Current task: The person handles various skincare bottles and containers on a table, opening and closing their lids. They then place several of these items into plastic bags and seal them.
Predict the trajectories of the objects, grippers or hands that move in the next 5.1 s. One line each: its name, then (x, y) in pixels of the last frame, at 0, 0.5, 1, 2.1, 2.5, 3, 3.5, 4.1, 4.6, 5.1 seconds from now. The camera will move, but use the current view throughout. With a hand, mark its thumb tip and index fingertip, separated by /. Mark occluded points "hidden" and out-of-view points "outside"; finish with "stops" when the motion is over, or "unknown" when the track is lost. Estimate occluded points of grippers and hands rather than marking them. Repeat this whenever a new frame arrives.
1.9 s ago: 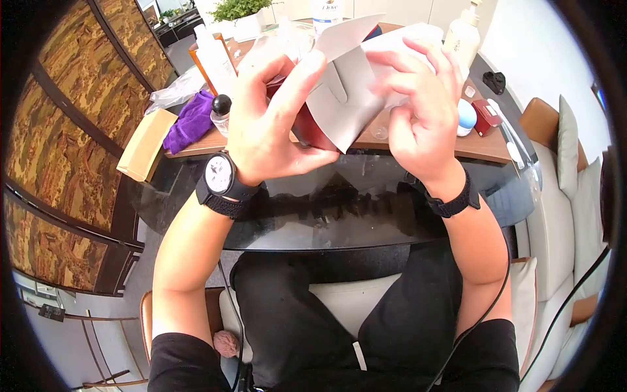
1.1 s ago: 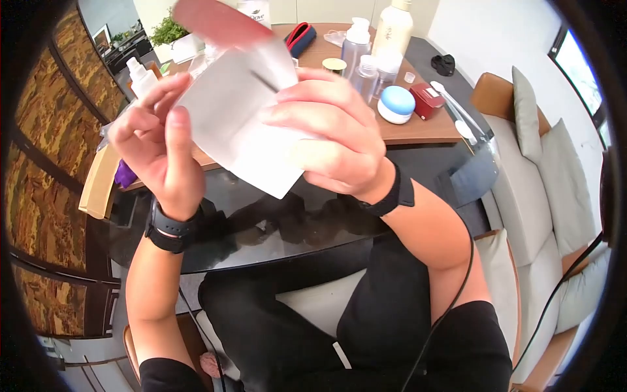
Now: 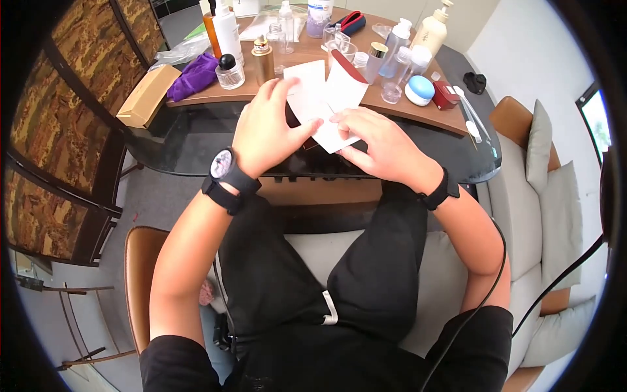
red cardboard box with white lining: (321, 110) (325, 120) (325, 118) (323, 123) (332, 115) (338, 117) (330, 121) (332, 125) (352, 129) (379, 127)
white jar with blue lid: (419, 90) (419, 90) (424, 88) (328, 115) (327, 120) (326, 126) hidden hidden hidden hidden
left hand: (312, 120)/(294, 83) (330, 133)/(300, 82) (341, 140)/(296, 87) (345, 142)/(300, 88) (349, 151)/(292, 82) (342, 147)/(323, 104) (339, 143)/(307, 102) (335, 149)/(318, 108) (343, 168)/(335, 110) (346, 167)/(343, 126)
right hand: (345, 148)/(345, 132) (414, 85)/(422, 84) (418, 86)/(431, 75) (333, 123)/(321, 101) (374, 142)/(355, 120) (356, 111)/(373, 59) (336, 137)/(330, 111) (335, 151)/(328, 117) (365, 153)/(379, 127) (410, 152)/(416, 115)

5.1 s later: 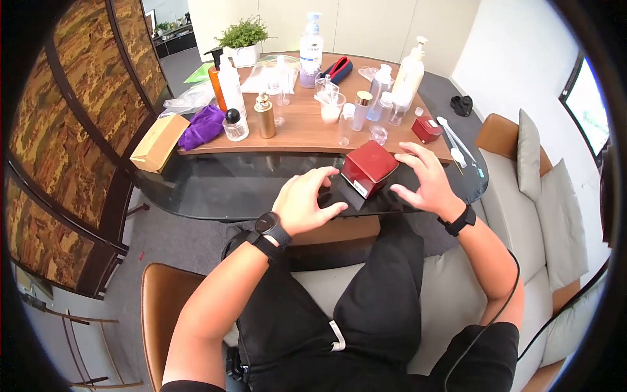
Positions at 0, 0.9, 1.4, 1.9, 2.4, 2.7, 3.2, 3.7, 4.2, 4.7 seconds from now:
red cardboard box with white lining: (369, 169) (403, 170) stops
clear zip bag with green and yellow seal: (269, 76) (269, 76) (269, 76) (269, 76) (269, 76) (271, 77) (263, 74) (245, 51) outside (266, 133)
bundle of clear plastic pipettes: hidden hidden hidden (273, 79) (273, 79) (274, 82) (266, 80) (250, 57) outside (268, 165)
left hand: (342, 207)/(337, 172) (342, 220)/(345, 193) (342, 218)/(344, 191) (332, 211)/(330, 186) (328, 216)/(330, 193) (325, 213)/(326, 189) (326, 213)/(326, 189) (329, 214)/(327, 189) (330, 203)/(326, 175) (276, 160)/(300, 146)
right hand: (396, 188)/(398, 155) (382, 220)/(379, 213) (275, 15)/(276, 11) (261, 54)/(267, 45) (276, 66)/(276, 64) (274, 71)/(288, 65) (272, 69)/(276, 71) (272, 33)/(274, 35) outside (349, 125)/(329, 111)

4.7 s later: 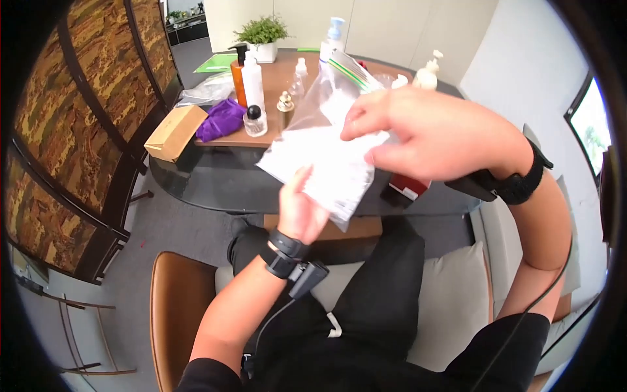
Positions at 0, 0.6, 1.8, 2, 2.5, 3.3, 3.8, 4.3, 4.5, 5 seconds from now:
clear zip bag with green and yellow seal: (323, 142) (350, 195) (348, 166) (346, 173) (334, 177) (299, 172) (293, 179) (294, 170) (289, 175) (276, 171)
bundle of clear plastic pipettes: (318, 169) (323, 197) (335, 147) (334, 155) (324, 163) (291, 164) (281, 167) (291, 165) stops
left hand: (304, 160)/(324, 148) (275, 157)/(301, 161) (313, 95)/(295, 98) (318, 97)/(298, 98) (302, 129)/(296, 132) (273, 163)/(265, 150) (283, 170)/(288, 151) (278, 169)/(279, 151) (269, 180)/(269, 178) (247, 151)/(248, 156)
right hand: (382, 139)/(363, 123) (349, 186)/(337, 171) (352, 144)/(317, 143) (347, 146)/(310, 146) (329, 151)/(299, 149) (277, 173)/(270, 163) (288, 177)/(274, 156) (299, 181)/(282, 148) (305, 183)/(287, 152) (308, 181)/(306, 149)

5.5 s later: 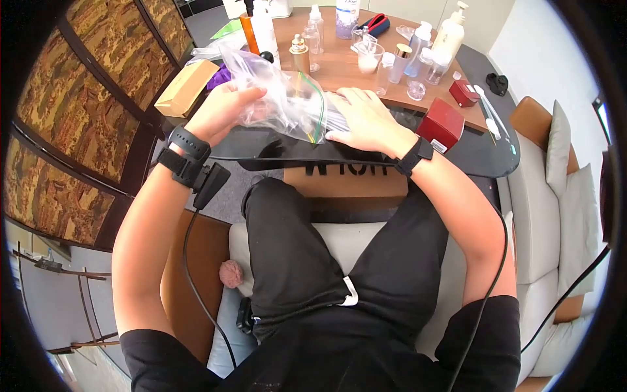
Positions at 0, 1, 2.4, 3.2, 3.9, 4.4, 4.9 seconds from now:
clear zip bag with green and yellow seal: (279, 96) (290, 98) (201, 145) (236, 142) (241, 109) (269, 128) (278, 138)
bundle of clear plastic pipettes: (323, 112) (332, 115) (334, 113) (341, 115) (359, 116) stops
pair of clear plastic pipettes: (493, 113) (493, 113) (493, 113) (493, 113) (493, 113) (486, 105) (499, 86)
left hand: (262, 90)/(271, 90) (272, 83)/(282, 85) (171, 161)/(183, 156) (204, 163)/(216, 153) (203, 133)/(211, 120) (226, 145)/(236, 135) (236, 150)/(247, 140)
right hand: (331, 133)/(329, 93) (344, 135)/(330, 97) (343, 136)/(334, 108) (353, 142)/(348, 106) (501, 100)/(507, 97) (491, 112)/(490, 108) (501, 95)/(503, 93)

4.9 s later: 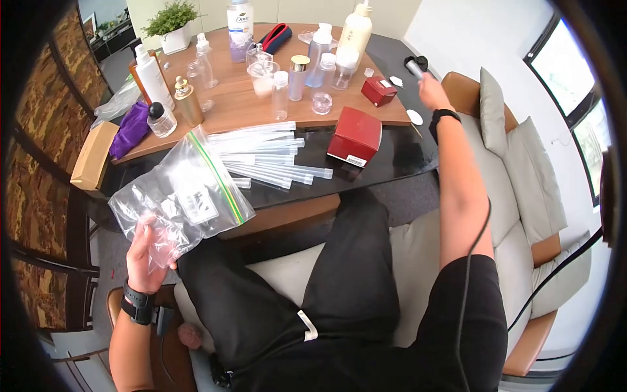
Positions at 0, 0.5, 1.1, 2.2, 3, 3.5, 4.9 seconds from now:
clear zip bag with green and yellow seal: (181, 199) (188, 199) (191, 205) (184, 213) (163, 181) (186, 188) (166, 197)
pair of clear plastic pipettes: (417, 72) (396, 76) (233, 162) hidden hidden hidden hidden
left hand: (144, 224)/(153, 209) (164, 239)/(167, 221) (172, 243)/(177, 227) (194, 259)/(218, 269) (187, 291)/(221, 282) (154, 239)/(157, 219) (141, 219)/(145, 232)
right hand: (421, 81)/(422, 78) (414, 48)/(392, 39) (234, 161)/(221, 159) (224, 241)/(202, 234) (187, 143)/(193, 147) (192, 149)/(180, 139) (232, 154)/(222, 147)

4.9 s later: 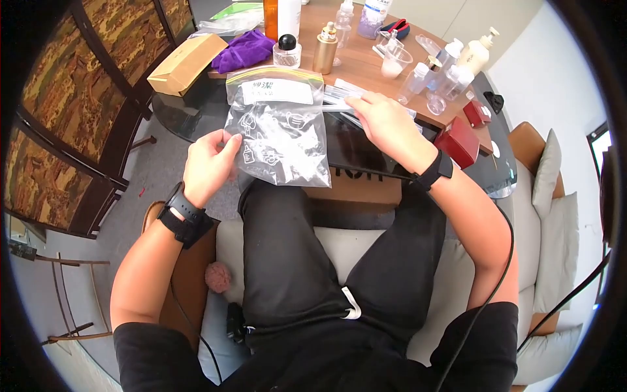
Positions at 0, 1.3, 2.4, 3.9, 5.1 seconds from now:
clear zip bag with green and yellow seal: (277, 125) (282, 128) (285, 134) (341, 164) (333, 126)
small bunch of clear plastic pipettes: (343, 107) (362, 123) (382, 113) (399, 127) hidden
left hand: (239, 137)/(235, 153) (236, 146)/(237, 142) (286, 77)/(296, 79) (373, 114)/(376, 120) (334, 66)/(341, 71)
right hand: (362, 113)/(354, 104) (376, 141)/(369, 120) (394, 131)/(390, 113) (392, 147)/(398, 117) (403, 142)/(409, 122)

